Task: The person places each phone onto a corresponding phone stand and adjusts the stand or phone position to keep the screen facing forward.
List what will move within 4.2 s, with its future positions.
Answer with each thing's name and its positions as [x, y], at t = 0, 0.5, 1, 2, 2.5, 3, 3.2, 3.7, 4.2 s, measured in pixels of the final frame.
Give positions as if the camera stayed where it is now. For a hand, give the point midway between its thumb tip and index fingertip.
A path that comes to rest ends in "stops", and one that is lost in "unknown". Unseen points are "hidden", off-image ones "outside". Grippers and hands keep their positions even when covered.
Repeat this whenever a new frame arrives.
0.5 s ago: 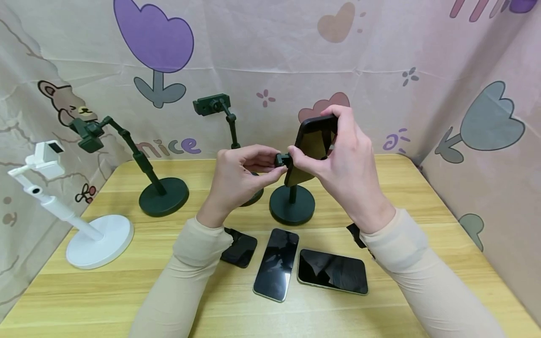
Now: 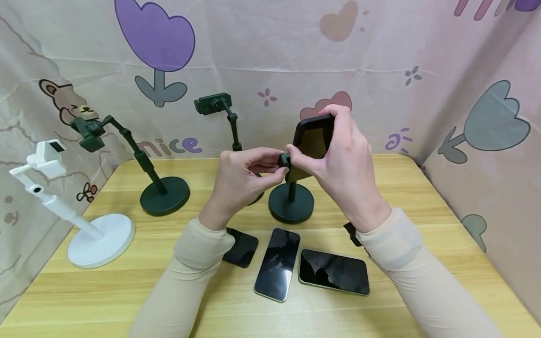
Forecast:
black smartphone: [310, 146] [307, 144] [306, 145] [305, 148] [303, 148] [302, 148] stops
left hand: [279, 163] [278, 161] [278, 160] [277, 161] [275, 157] [275, 157] [273, 162] [275, 180] [286, 187]
right hand: [303, 131] [299, 130] [297, 130] [299, 131] [304, 133] [316, 159] [314, 170] [299, 176] [299, 171]

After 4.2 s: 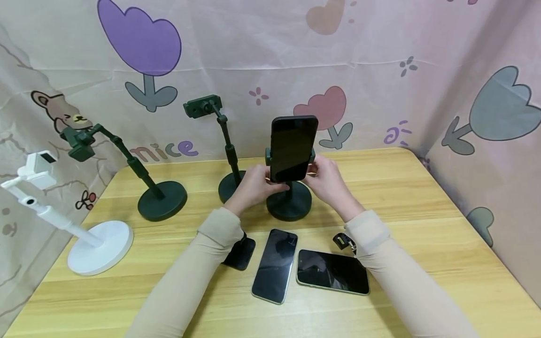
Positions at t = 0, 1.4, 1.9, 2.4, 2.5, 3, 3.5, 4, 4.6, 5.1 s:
black smartphone: [292, 148] [321, 134] [332, 129] stops
dark green phone stand: [289, 192] [312, 179] [319, 174] [321, 174] [320, 174] [320, 173] [317, 171] stops
left hand: [281, 187] [307, 174] [314, 169] [315, 169] [315, 170] [305, 181] [284, 191] [269, 192] [246, 178] [214, 156]
right hand: [293, 170] [319, 156] [327, 152] [328, 153] [328, 153] [327, 153] [323, 159] [315, 176] [305, 184] [291, 182]

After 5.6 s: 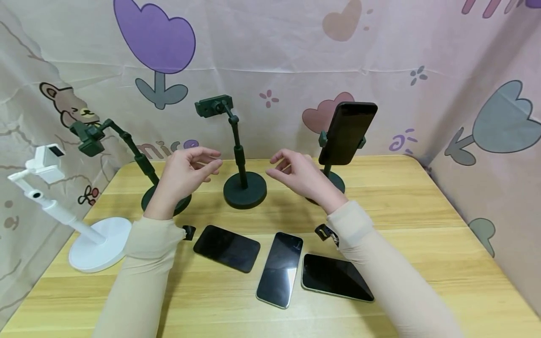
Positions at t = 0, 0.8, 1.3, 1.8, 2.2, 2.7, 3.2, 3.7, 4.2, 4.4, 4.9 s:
dark green phone stand: [240, 157] [240, 157] [240, 160] [243, 163] [239, 167] [238, 172] [242, 176] [246, 181] [250, 186] [251, 188] [254, 190]
left hand: [214, 159] [222, 181] [224, 185] [228, 185] [232, 184] [235, 185] [239, 189] [243, 192] [248, 195] [249, 197] [252, 200]
right hand: [263, 167] [228, 148] [228, 150] [231, 154] [227, 159] [225, 162] [233, 164] [235, 167] [240, 171] [241, 173] [245, 176]

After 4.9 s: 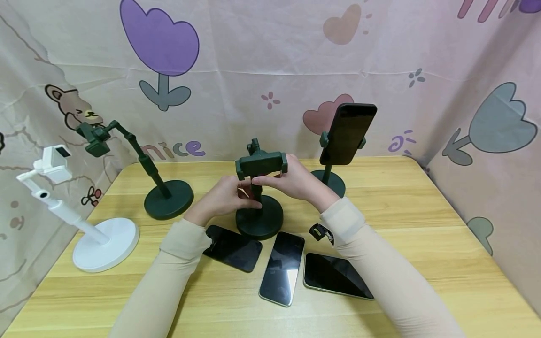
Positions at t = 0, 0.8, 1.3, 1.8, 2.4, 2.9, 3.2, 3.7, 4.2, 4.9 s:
smartphone with pale green frame: [336, 276] [336, 276] [336, 276] [336, 276] [336, 276] [336, 276] [336, 276] [330, 271] stops
left hand: [254, 200] [255, 203] [255, 202] [253, 200] [246, 194] [236, 188] [232, 181] stops
right hand: [247, 176] [249, 179] [258, 191] [284, 228] [308, 254] [316, 263] [321, 270] [322, 277] stops

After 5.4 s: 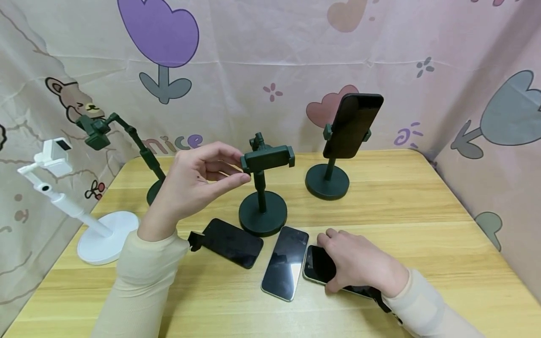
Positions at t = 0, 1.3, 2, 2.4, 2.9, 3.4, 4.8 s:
smartphone with pale green frame: [325, 267] [318, 251] [311, 245] [308, 236] [308, 206] [301, 172] [276, 122]
right hand: [321, 272] [307, 252] [304, 246] [305, 237] [310, 206] [302, 163] [276, 115]

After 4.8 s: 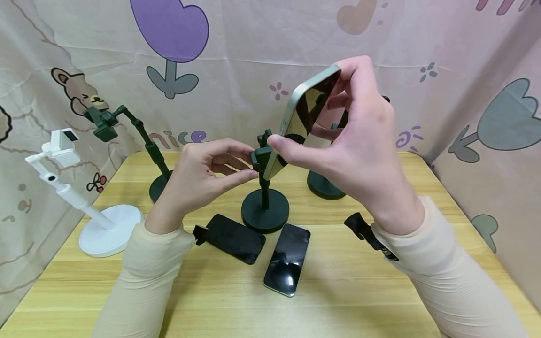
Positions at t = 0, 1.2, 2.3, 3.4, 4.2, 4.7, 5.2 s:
smartphone with pale green frame: [301, 117] [286, 135] [285, 141] [283, 139] [282, 137] [278, 131] [272, 130]
left hand: [247, 167] [248, 166] [249, 164] [248, 159] stops
right hand: [291, 112] [277, 128] [273, 133] [272, 131] [271, 125] [269, 119] [264, 119]

